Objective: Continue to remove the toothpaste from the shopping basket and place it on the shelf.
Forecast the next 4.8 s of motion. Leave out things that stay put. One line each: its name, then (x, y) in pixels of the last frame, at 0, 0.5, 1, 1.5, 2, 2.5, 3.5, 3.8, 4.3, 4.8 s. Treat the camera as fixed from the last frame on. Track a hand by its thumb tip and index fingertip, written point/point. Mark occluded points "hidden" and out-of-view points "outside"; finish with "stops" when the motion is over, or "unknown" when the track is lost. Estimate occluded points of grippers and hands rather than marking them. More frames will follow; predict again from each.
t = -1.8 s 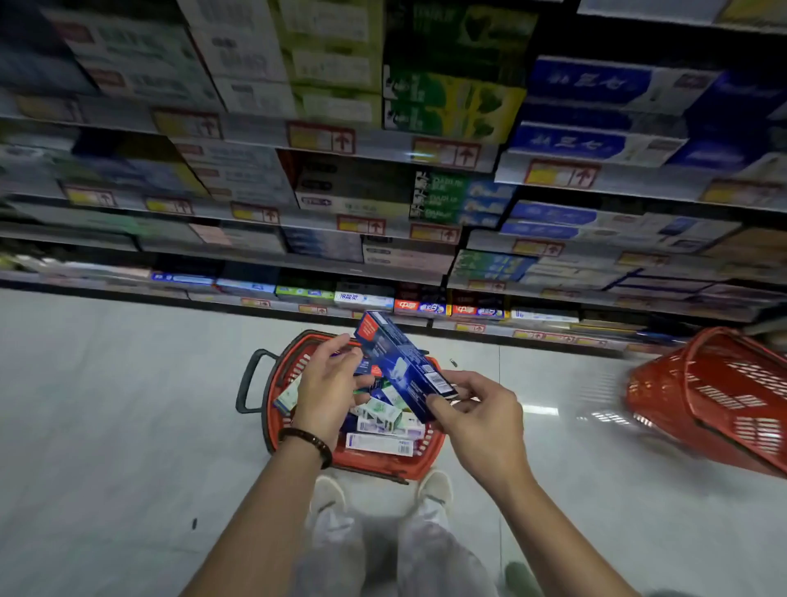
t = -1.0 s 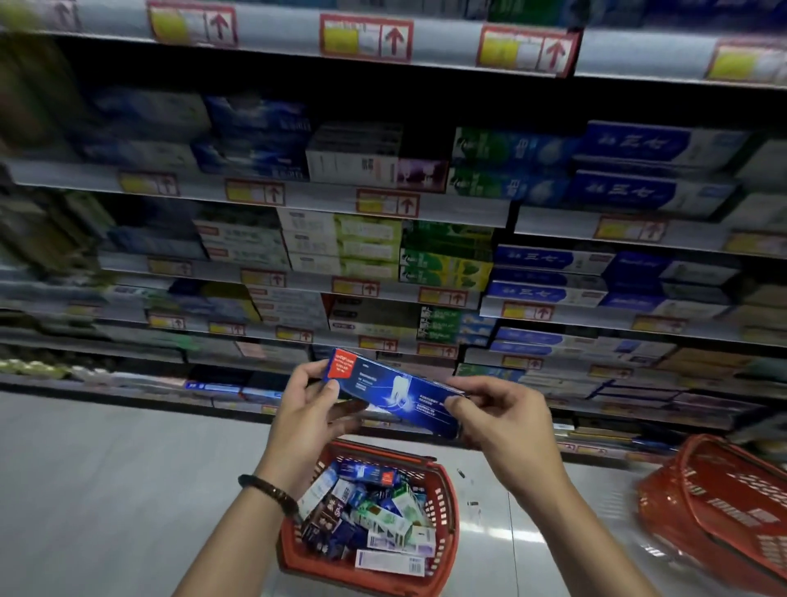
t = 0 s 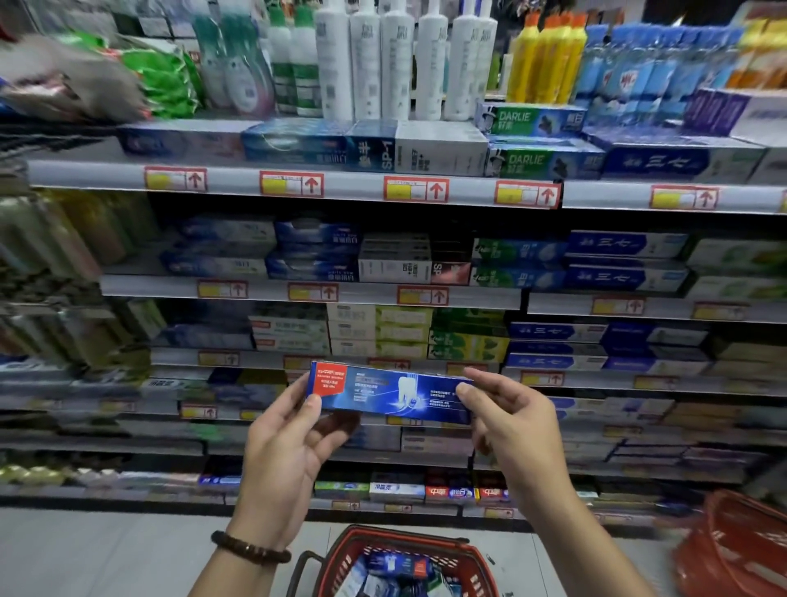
blue White Now toothpaste box: (391, 391) (385, 374) (383, 352) (362, 345) (314, 326) (286, 313) (307, 278) (307, 261) (309, 246) (313, 240)
left hand: (311, 401)/(316, 376) (311, 393)/(309, 367) (317, 365)/(314, 367) (293, 359)/(288, 352) (243, 339)/(231, 328) (188, 301)/(202, 315) (244, 278)/(241, 263) (248, 265)/(245, 245) (264, 249)/(253, 231) (270, 244)/(261, 252)
right hand: (464, 385)/(465, 371) (462, 366)/(458, 351) (462, 340)/(457, 318) (432, 346)/(438, 327) (373, 330)/(378, 320) (348, 327)/(357, 319) (356, 279)/(362, 265) (351, 261)/(353, 246) (352, 240)/(355, 234) (355, 247)/(354, 247)

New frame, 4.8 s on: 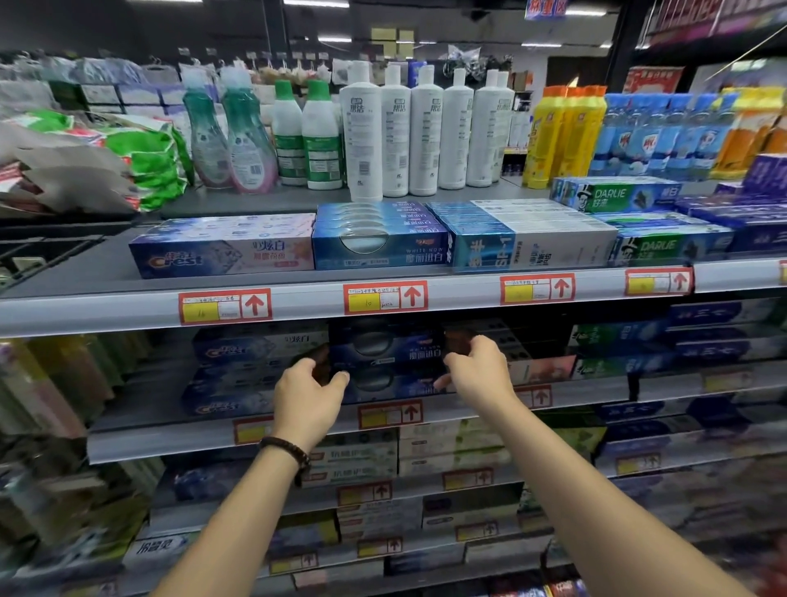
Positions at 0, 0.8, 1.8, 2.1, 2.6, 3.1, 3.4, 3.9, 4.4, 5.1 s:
left hand: (343, 367)/(329, 378) (349, 363)/(334, 375) (344, 367)/(326, 365) (351, 373)/(331, 370) (395, 420)/(387, 406) (460, 498)/(453, 483) (486, 537)/(484, 522) outside outside outside
right hand: (452, 357)/(451, 357) (443, 362)/(450, 371) (449, 362)/(456, 361) (456, 366)/(466, 351) (488, 423)/(482, 418) (537, 506)/(533, 500) (561, 567)/(557, 559) outside outside outside

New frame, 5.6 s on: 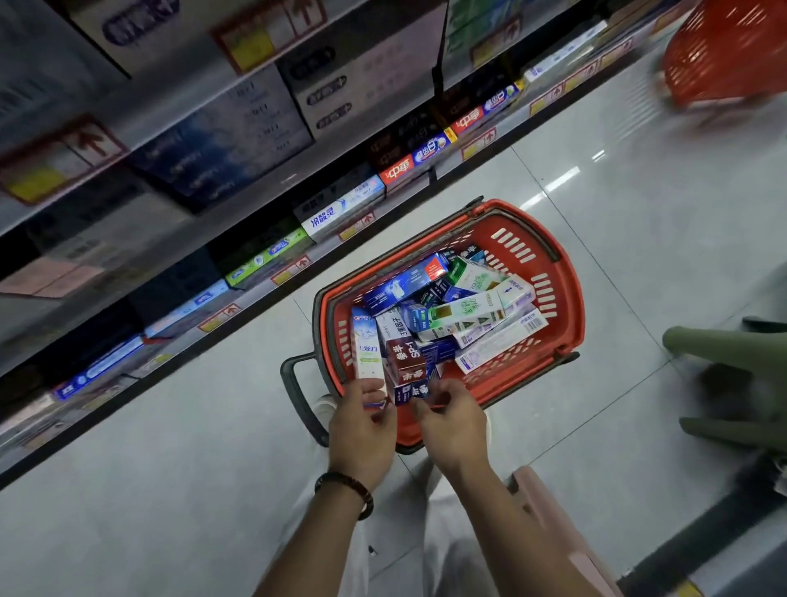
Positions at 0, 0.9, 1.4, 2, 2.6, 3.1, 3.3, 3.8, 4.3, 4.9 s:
white and maroon SP-1 toothpaste box: (401, 346) (396, 337) (399, 341) (432, 352) (483, 302) hidden hidden hidden hidden hidden
left hand: (389, 403)/(380, 383) (379, 402)/(367, 379) (363, 401)/(351, 383) (358, 395)/(351, 376) (357, 370)/(337, 335) (336, 336)/(278, 153) unknown
right hand: (416, 398)/(428, 387) (384, 360)/(414, 345) (399, 362)/(421, 346) (444, 350)/(475, 334) (553, 286)/(585, 252) unknown

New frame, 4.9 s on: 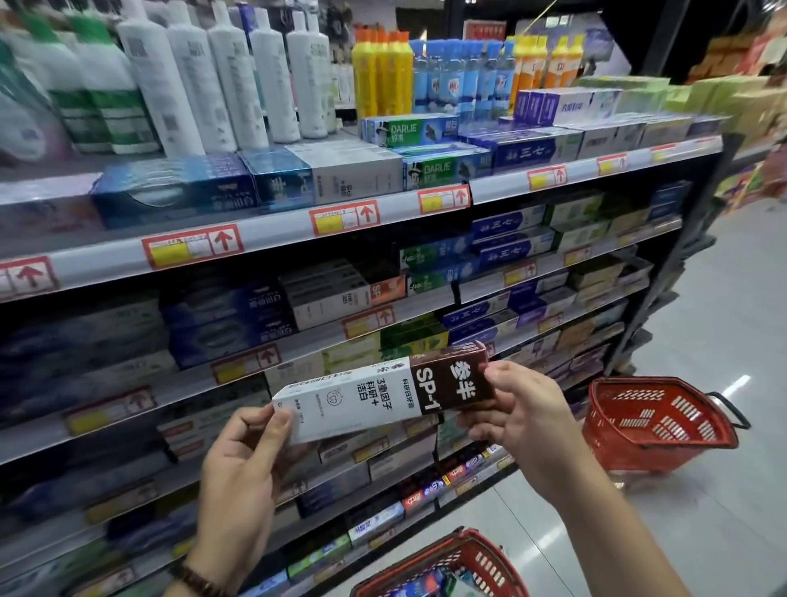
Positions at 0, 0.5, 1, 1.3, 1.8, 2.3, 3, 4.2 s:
white and maroon SP-1 toothpaste box: (384, 394) (368, 384) (394, 390) (412, 403) (427, 402) (383, 427) (330, 400) (378, 371)
left hand: (284, 419)/(288, 421) (264, 414)/(271, 417) (292, 428)/(295, 423) (310, 446)/(307, 440) (382, 426)/(383, 418) (392, 416)/(410, 413) (342, 411)/(347, 393) (386, 355)/(375, 369)
right hand: (487, 376)/(470, 379) (466, 364)/(454, 364) (486, 369)/(472, 366) (501, 386)/(490, 375) (464, 451)/(480, 403) (405, 489)/(404, 462) (333, 479)/(346, 422) (386, 408)/(377, 387)

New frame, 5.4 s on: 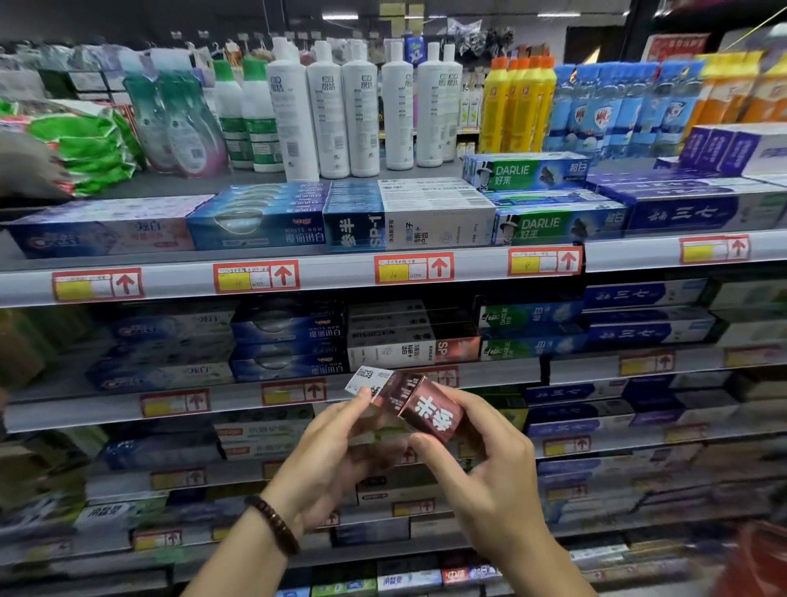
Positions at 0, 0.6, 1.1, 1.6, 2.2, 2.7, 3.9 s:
white and maroon SP-1 toothpaste box: (403, 398) (406, 382) (404, 371) (406, 344) (409, 336) (412, 324) (409, 314)
left hand: (369, 391)/(385, 403) (331, 409)/(341, 393) (325, 396)/(322, 376) (336, 354)/(331, 350) (347, 344)/(341, 341) (360, 349)/(352, 347) (379, 350)/(347, 332)
right hand: (418, 433)/(430, 388) (477, 385)/(460, 373) (489, 367)/(485, 350) (485, 340)/(488, 324) (485, 329)/(482, 331) (485, 338)/(488, 337) (460, 341)/(469, 337)

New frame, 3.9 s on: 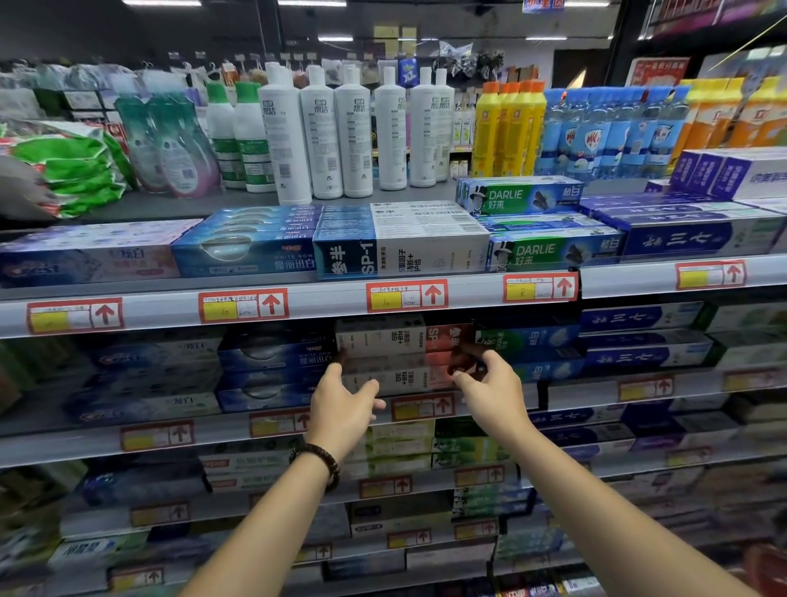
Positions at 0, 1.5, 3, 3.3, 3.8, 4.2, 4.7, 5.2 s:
left hand: (372, 379)/(339, 359) (364, 421)/(352, 412) outside outside outside outside outside outside
right hand: (455, 368)/(464, 363) (450, 409)/(451, 388) outside outside outside outside outside outside

